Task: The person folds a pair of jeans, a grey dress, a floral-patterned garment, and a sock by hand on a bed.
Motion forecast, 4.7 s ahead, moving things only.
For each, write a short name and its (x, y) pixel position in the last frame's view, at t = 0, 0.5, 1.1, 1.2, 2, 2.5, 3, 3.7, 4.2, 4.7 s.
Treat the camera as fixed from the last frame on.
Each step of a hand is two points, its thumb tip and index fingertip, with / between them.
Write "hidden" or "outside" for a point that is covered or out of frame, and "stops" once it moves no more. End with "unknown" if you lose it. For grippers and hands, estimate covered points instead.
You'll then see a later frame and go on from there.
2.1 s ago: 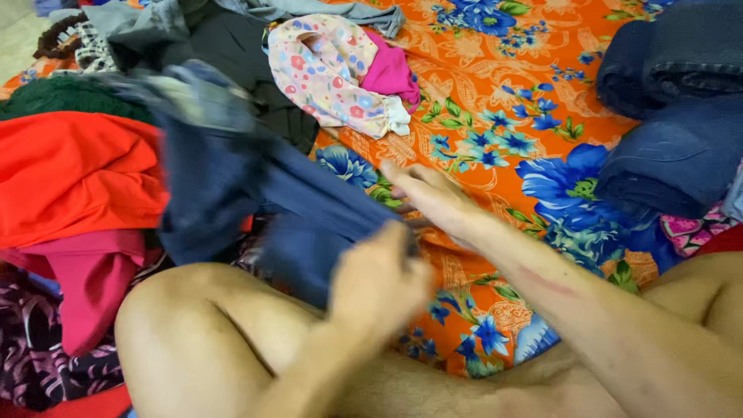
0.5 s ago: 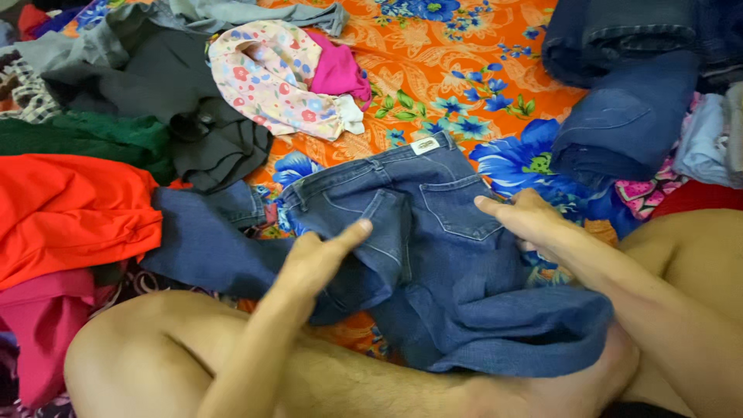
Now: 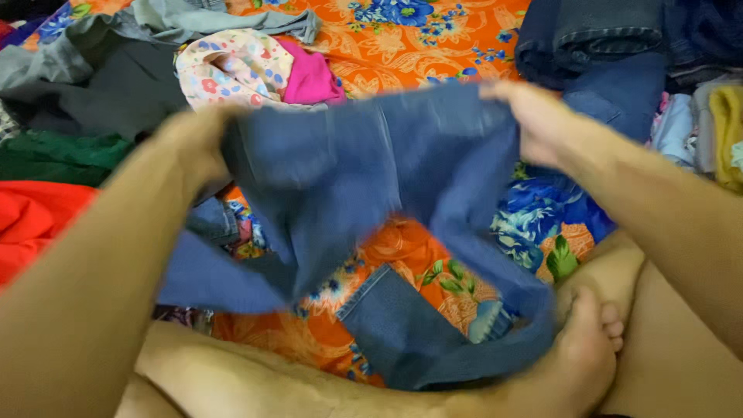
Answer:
blue denim jeans: (377, 174) (374, 138) (384, 155) (382, 158) (383, 155) (405, 209) (481, 393) outside (476, 380) (456, 327)
left hand: (285, 114)/(264, 118) (385, 236)/(376, 236) (450, 266)/(437, 270) (443, 253)/(421, 243) (372, 271)/(363, 269) (459, 325)/(458, 351) outside outside outside outside
right hand: (470, 94)/(464, 98) (443, 192)/(475, 211) (468, 175)/(459, 228) (449, 226)/(441, 256) (487, 226)/(457, 238) (504, 260)/(483, 266) (605, 412)/(541, 406) outside outside outside

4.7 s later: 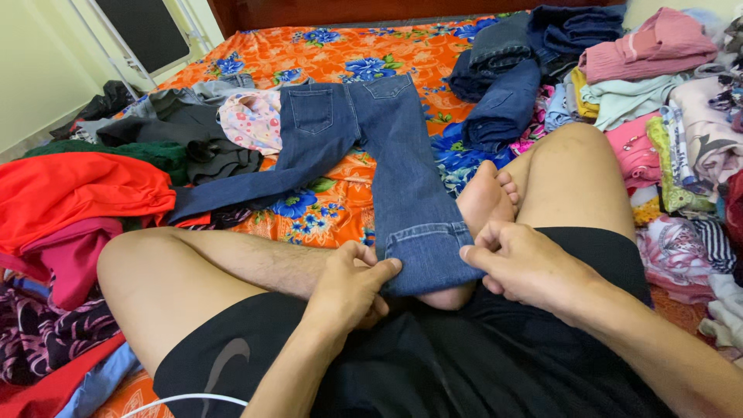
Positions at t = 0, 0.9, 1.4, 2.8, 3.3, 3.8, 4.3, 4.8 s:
left hand: (402, 271)/(382, 270) (386, 279)/(406, 267) (408, 313)/(403, 269) (398, 289)/(396, 266) (392, 243)/(400, 251) (391, 257)/(395, 251) (388, 255)/(366, 263) (391, 256)/(380, 258)
right hand: (458, 260)/(475, 269) (447, 316)/(421, 264) (446, 316)/(424, 268) (443, 264)/(435, 247) (450, 242)/(451, 252) (446, 237)/(467, 251) (437, 238)/(450, 213) (434, 240)/(430, 210)

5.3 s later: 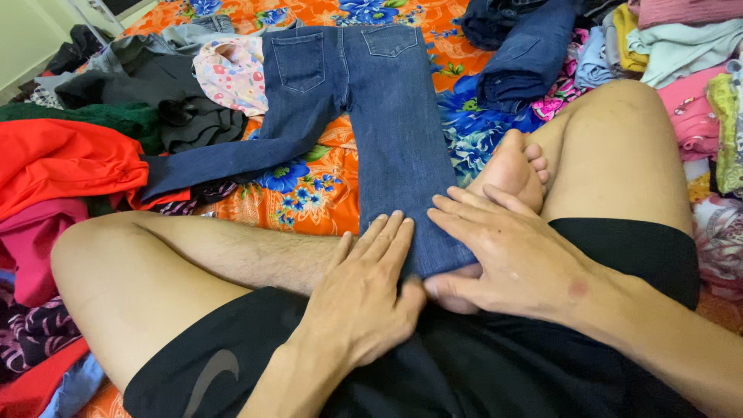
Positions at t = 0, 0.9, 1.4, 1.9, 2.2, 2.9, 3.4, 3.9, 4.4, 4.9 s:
blue denim jeans: (374, 125) (365, 104) (362, 105) (364, 106) (358, 100) (357, 97) (356, 101) (363, 102) (356, 93) (358, 82)
left hand: (415, 289)/(411, 227) (385, 204)/(386, 187) (378, 199)/(371, 218) (370, 200)/(362, 226) (367, 186)/(374, 203) (377, 187)/(360, 204) (378, 173)/(371, 196) (392, 186)/(387, 206) (374, 181)/(368, 208) (375, 146)/(371, 157)
right hand: (432, 297)/(428, 219) (424, 174)/(435, 181) (417, 189)/(426, 192) (416, 204)/(433, 205) (412, 190)/(430, 195) (424, 186)/(435, 173) (406, 166)/(431, 198) (416, 181)/(431, 198) (438, 184)/(405, 153) (422, 157)/(427, 173)

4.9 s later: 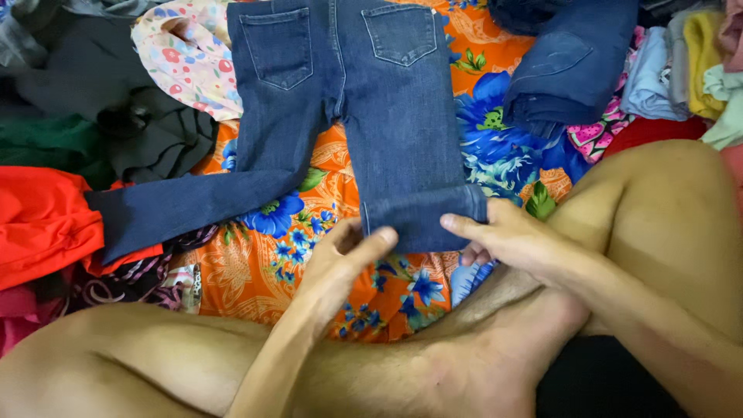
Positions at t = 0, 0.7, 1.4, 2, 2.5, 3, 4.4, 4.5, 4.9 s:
blue denim jeans: (366, 125) (362, 126) (363, 126) (365, 127) (375, 161) (375, 165) stops
left hand: (397, 240)/(384, 226) (388, 236)/(371, 235) (435, 270)/(407, 217) (386, 261)/(396, 231) (392, 233)/(385, 240) (389, 243)/(379, 252) (397, 312)/(389, 243) (378, 300)/(390, 241) (388, 245)/(381, 231)
right hand: (445, 225)/(447, 232) (452, 227)/(463, 223) (449, 268)/(427, 216) (441, 237)/(433, 224) (446, 207)/(456, 214) (452, 225)/(464, 222) (440, 281)/(425, 239) (434, 268)/(428, 253) (436, 215)/(443, 223)

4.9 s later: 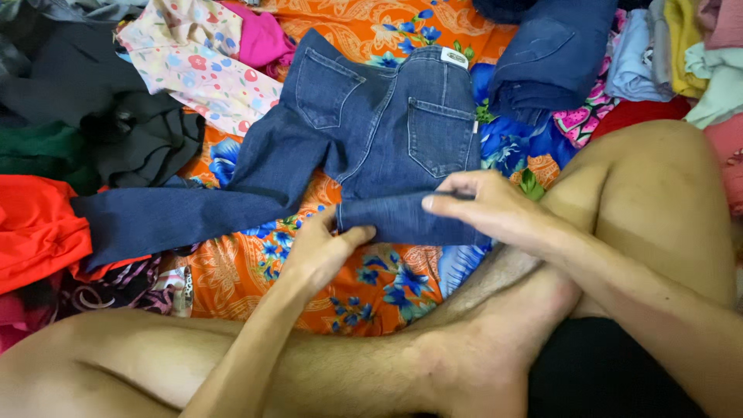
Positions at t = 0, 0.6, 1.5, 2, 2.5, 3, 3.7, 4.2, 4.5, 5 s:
blue denim jeans: (366, 157) (367, 145) (366, 143) (336, 100) (339, 103) (306, 151) (290, 255) outside (265, 378) outside
left hand: (377, 236)/(370, 223) (375, 193)/(363, 205) (420, 225)/(400, 182) (251, 213)/(235, 174) (220, 230)/(217, 224) (250, 277)/(226, 243) (157, 264)/(199, 245) outside outside outside
right hand: (422, 203)/(430, 212) (442, 190)/(448, 184) (420, 239)/(420, 181) (407, 156)/(417, 111) (356, 192)/(373, 172) (300, 226)/(310, 245) (211, 320)/(227, 279) outside (262, 344)/(261, 343) outside

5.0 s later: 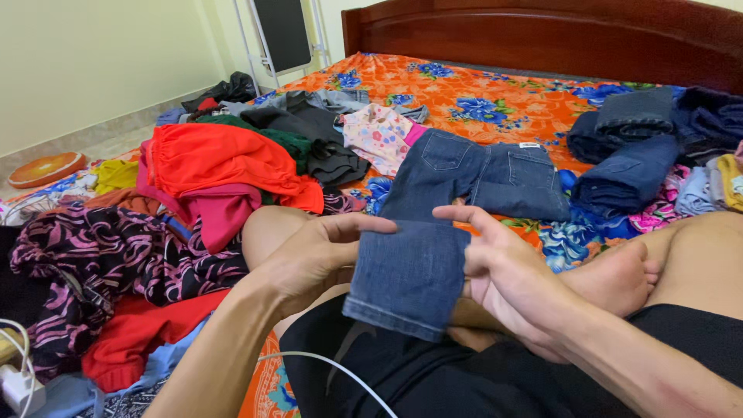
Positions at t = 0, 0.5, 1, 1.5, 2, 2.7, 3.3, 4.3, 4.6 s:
left hand: (383, 255)/(395, 236) (375, 257)/(394, 233) (378, 269)/(380, 288) (379, 274)/(357, 287) (376, 287)/(353, 283) (373, 279)/(368, 290) (399, 273)/(363, 274) (364, 269)/(369, 270) (360, 254)/(367, 257)
right hand: (460, 278)/(435, 219) (447, 277)/(427, 245) (439, 266)/(450, 309) (427, 299)/(441, 323) (427, 287)/(422, 305) (422, 296)/(437, 308) (422, 278)/(424, 307) (421, 286)/(423, 308) (424, 325)/(424, 246)

